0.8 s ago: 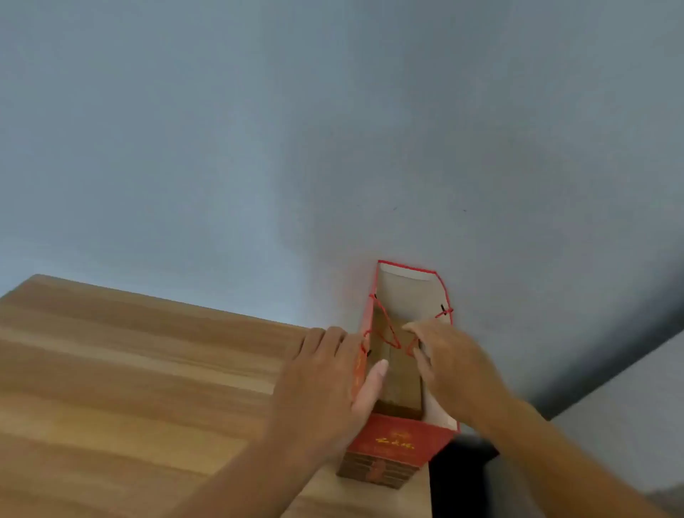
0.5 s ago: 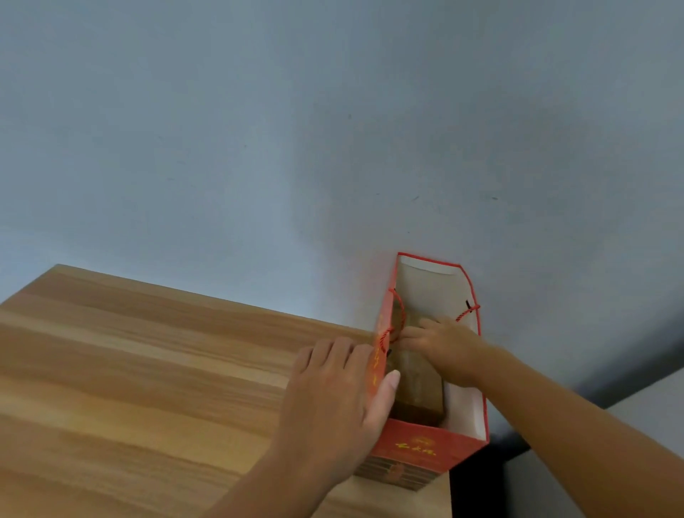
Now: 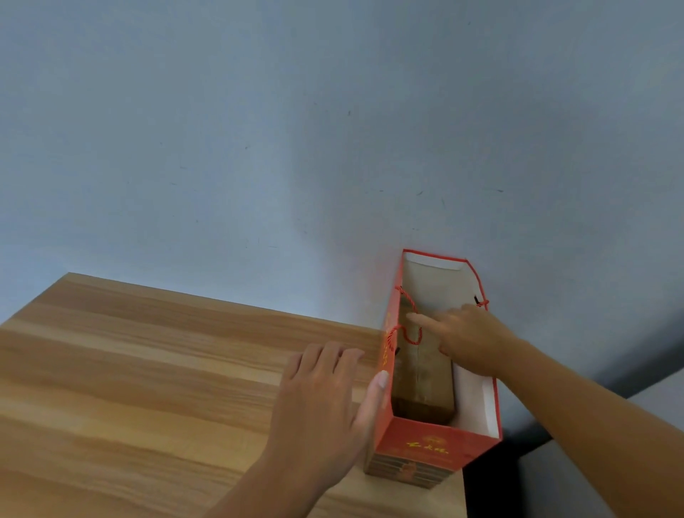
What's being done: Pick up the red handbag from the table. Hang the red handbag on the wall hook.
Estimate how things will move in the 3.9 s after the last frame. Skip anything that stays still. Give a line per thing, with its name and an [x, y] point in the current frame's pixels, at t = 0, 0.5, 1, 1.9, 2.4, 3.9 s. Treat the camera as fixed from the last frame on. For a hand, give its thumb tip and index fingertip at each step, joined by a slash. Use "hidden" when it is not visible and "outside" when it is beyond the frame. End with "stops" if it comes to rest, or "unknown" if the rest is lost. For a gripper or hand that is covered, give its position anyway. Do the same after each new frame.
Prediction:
red paper gift bag with rope handles: [434, 385] [438, 380] [447, 381] [512, 495] hidden hidden
left hand: [382, 376]/[366, 364] [387, 371]/[373, 366] [394, 369]/[380, 366] [472, 351]/[427, 279] [442, 418]/[433, 348] unknown
right hand: [441, 329]/[413, 310] [470, 339]/[452, 324] [477, 347]/[470, 340] [430, 277]/[433, 274] [411, 373]/[423, 375] unknown

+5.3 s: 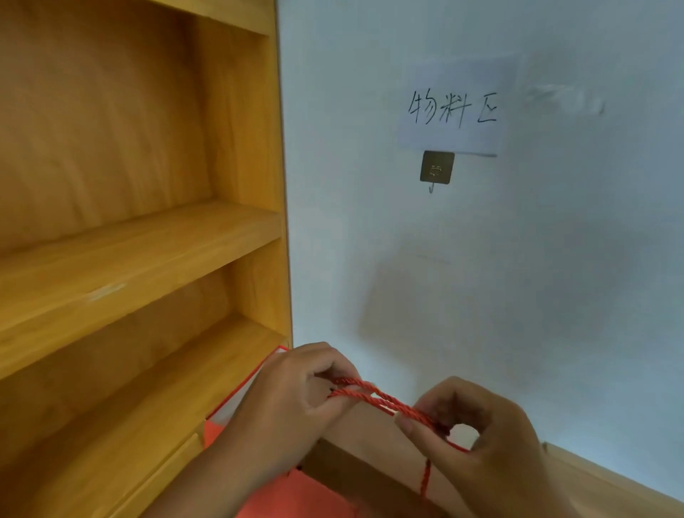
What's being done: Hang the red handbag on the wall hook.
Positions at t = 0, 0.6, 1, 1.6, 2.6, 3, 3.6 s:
red paper gift bag with rope handles: [337, 481] [353, 349] [369, 306] [378, 240] [404, 229] [405, 241] [405, 243]
left hand: [357, 389]/[361, 389] [358, 314]/[355, 309] [378, 261]/[378, 257] [385, 227]/[382, 224] [414, 183]/[413, 184] [417, 197]/[416, 210] [415, 205]/[417, 200]
right hand: [403, 432]/[420, 437] [383, 331]/[394, 329] [407, 272]/[408, 268] [402, 221]/[406, 225] [438, 181]/[438, 181] [433, 204]/[434, 206] [429, 205]/[429, 205]

